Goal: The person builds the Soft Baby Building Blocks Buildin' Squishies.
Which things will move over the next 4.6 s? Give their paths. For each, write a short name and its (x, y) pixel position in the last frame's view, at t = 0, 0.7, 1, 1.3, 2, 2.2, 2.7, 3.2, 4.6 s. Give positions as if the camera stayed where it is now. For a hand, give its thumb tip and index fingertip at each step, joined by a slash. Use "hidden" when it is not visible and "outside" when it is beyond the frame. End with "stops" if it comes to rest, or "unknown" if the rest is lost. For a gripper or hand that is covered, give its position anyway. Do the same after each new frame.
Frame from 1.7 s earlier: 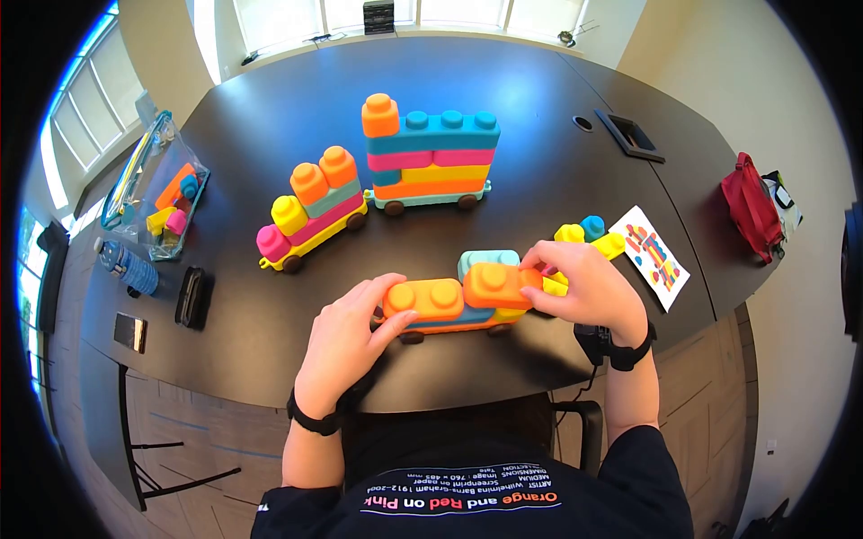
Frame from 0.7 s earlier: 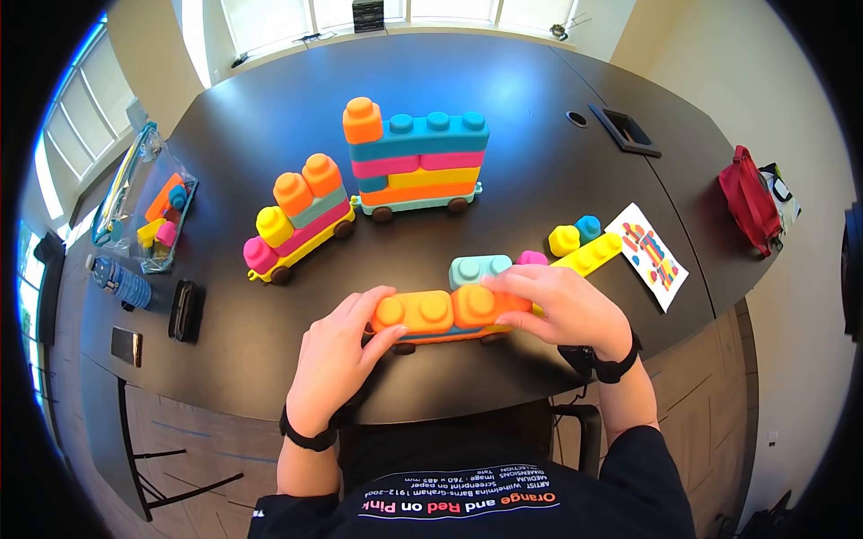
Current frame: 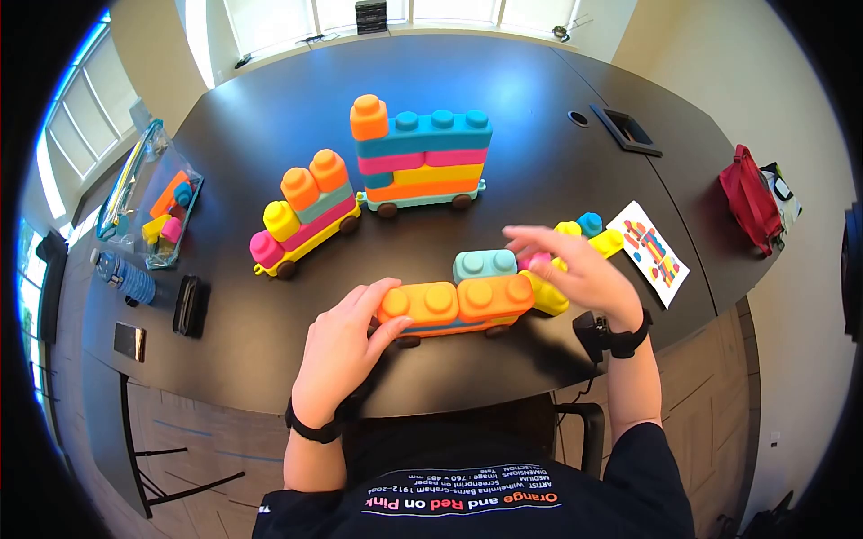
yellow two-stud block: (547, 294) (545, 287) (546, 283) (538, 244) (427, 294) (427, 298) stops
yellow single-stud block: (568, 232) (568, 232) (568, 232) (568, 232) (568, 232) (568, 232) (568, 232) (565, 235) (494, 302)
left hand: (405, 319)/(392, 282) (410, 317)/(396, 283) (403, 316)/(392, 281) (416, 317)/(402, 281) (425, 325)/(402, 292) (424, 329)/(401, 295) (418, 319)/(401, 276) (413, 321)/(398, 277) (409, 319)/(394, 281)
right hand: (521, 273)/(507, 235) (542, 308)/(547, 276) (548, 296)/(556, 267) (540, 262)/(548, 221) (440, 309)/(419, 263) (442, 313)/(420, 270) (508, 255)/(496, 214) (573, 234)/(571, 215) (538, 237)/(530, 206)

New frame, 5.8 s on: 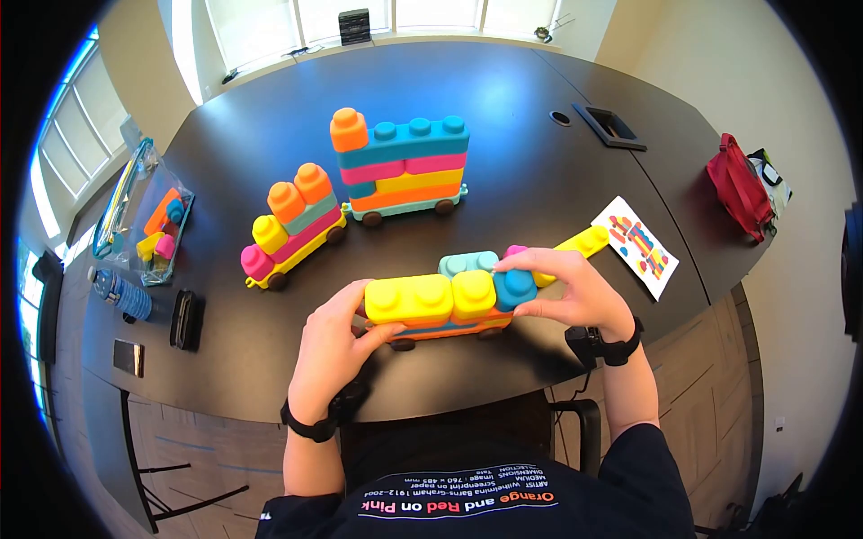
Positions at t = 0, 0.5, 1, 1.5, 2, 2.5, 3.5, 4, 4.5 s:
long yellow four-stud block: (576, 248) (576, 248) (571, 256) (448, 266) (436, 280) (440, 283) (435, 284) (434, 283) (425, 296)
mint two-stud block: (468, 263) (468, 263) (468, 263) hidden hidden hidden hidden (478, 195) (444, 263)
left hand: (399, 322)/(382, 284) (395, 323)/(380, 284) (393, 322)/(375, 285) (379, 306)/(350, 223) (381, 299)/(364, 245) (382, 303)/(371, 256) stops
right hand: (512, 308)/(499, 258) (526, 292)/(512, 242) (602, 254)/(586, 229) (510, 284)/(505, 222) (512, 268)/(497, 234) (511, 277)/(499, 243) (497, 236)/(482, 212) (489, 225)/(487, 183) (466, 283)/(445, 227)

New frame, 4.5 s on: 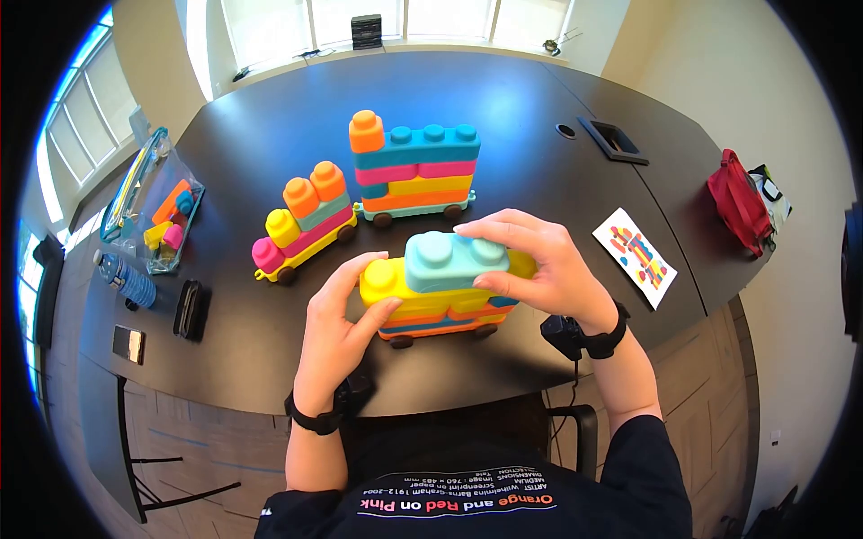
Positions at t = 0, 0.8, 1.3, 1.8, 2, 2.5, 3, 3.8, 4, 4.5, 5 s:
block train car with orange base: (441, 322) (443, 322) (445, 321) (444, 317) (453, 305) (534, 224) (523, 222) (526, 229) stops
orange two-stud block: (477, 313) (477, 313) (477, 313) (478, 311) (490, 302) (570, 227) (554, 223) (557, 233) stops
yellow two-stud block: (418, 307) (418, 307) (418, 307) (412, 309) (427, 293) (527, 185) (515, 188) (520, 199) stops
yellow single-stud block: (468, 305) (468, 305) (468, 305) (472, 303) (485, 292) (571, 209) (553, 206) (556, 218) stops
teal single-stud block: (503, 302) (503, 302) (503, 302) (509, 300) (522, 292) (597, 225) (579, 221) (582, 234) stops
long yellow four-stud block: (438, 288) (450, 292) (448, 296) (446, 294) (457, 278) (560, 185) (545, 185) (548, 196) stops
mint two-stud block: (456, 260) (459, 262) (459, 262) (461, 262) (483, 247) (583, 161) (563, 161) (564, 174) stops
pink single-stud block: (530, 253) (534, 251) (529, 256) (531, 256) (549, 249) (628, 194) (605, 188) (608, 202) stops
left hand: (392, 296)/(381, 253) (395, 294)/(385, 250) (395, 294)/(386, 250) (390, 330)/(379, 291) (403, 308)/(397, 276) (302, 246)/(283, 183) (288, 244)/(283, 202) (292, 255)/(287, 211) (292, 257)/(280, 206) (100, 371)/(88, 362) (107, 366)/(93, 372)
right hand: (476, 279)/(459, 226) (530, 268)/(527, 239) (533, 277)/(517, 221) (503, 317)/(491, 269) (500, 305)/(496, 253) (572, 238)/(579, 215) (557, 233)/(565, 208) (560, 245)/(568, 221) (563, 250)/(575, 215) (755, 307)/(757, 296) (761, 331)/(765, 324)

